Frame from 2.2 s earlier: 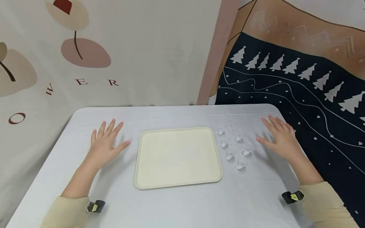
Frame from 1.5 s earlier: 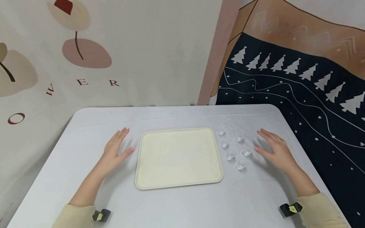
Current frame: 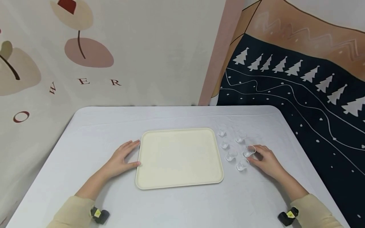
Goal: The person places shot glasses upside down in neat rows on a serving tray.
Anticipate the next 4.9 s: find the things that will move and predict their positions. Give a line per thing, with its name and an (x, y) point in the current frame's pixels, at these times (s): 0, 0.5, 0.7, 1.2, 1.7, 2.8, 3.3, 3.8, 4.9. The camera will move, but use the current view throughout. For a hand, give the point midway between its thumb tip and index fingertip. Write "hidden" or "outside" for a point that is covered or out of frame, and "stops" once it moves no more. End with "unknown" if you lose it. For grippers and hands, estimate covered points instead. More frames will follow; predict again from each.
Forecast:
clear shot glass: (249, 151) (249, 151) (249, 151) (251, 150) (253, 147) (216, 144) (200, 148) (183, 149) (154, 150)
right hand: (244, 155) (243, 155) (243, 155) (245, 153) (246, 149) (214, 148) (197, 148) (179, 146) (146, 148)

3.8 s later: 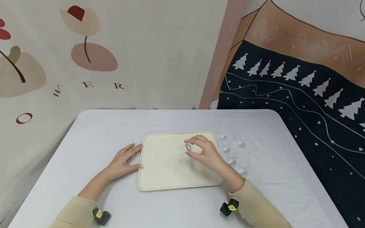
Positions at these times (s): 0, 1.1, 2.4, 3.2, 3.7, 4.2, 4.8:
clear shot glass: (184, 150) (156, 151) (148, 153) stops
right hand: (180, 148) (148, 149) (140, 151) (159, 151) (178, 151) (202, 153) (229, 159)

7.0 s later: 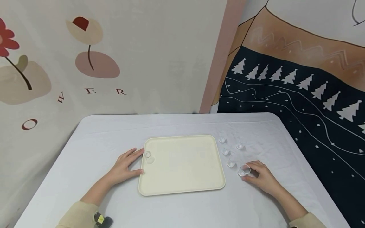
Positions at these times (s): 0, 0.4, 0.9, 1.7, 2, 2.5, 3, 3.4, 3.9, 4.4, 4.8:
clear shot glass: (244, 170) (245, 170) (246, 169) (234, 163) (228, 162) (216, 156) (206, 155) (196, 153) (183, 154) (171, 155) (164, 157)
right hand: (237, 174) (237, 173) (238, 172) (231, 167) (225, 164) (215, 158) (204, 154) (192, 150) (176, 150) (164, 152) (156, 153)

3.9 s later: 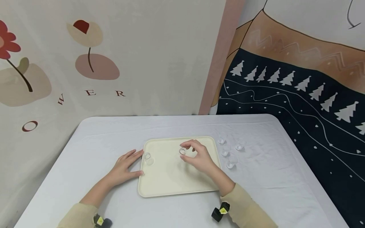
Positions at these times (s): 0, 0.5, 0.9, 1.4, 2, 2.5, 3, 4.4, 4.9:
clear shot glass: (182, 155) (170, 156) (163, 158) (160, 158) stops
right hand: (175, 151) (163, 153) (155, 154) (152, 156) (152, 156) (161, 154) (177, 153) (231, 159) (230, 162)

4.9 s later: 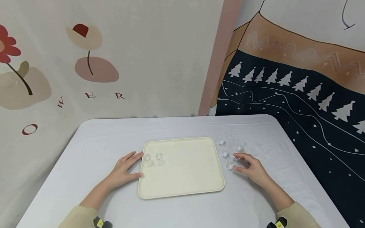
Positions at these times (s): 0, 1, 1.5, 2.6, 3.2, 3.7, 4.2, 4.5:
clear shot glass: (231, 163) (232, 163) (232, 162) (216, 158) (205, 157) (190, 155) (179, 156) (175, 157)
right hand: (229, 162) (226, 167) (225, 166) (214, 159) (200, 154) (184, 152) (170, 153) (166, 155)

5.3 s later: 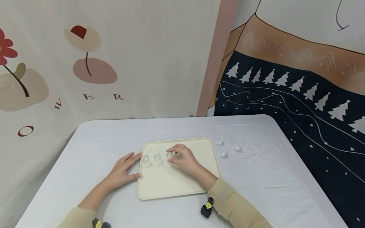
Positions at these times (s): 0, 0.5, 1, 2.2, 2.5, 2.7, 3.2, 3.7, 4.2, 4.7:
right hand: (162, 156) (171, 155) (186, 153) (231, 146) (236, 145) (237, 143) (235, 144) (233, 146) stops

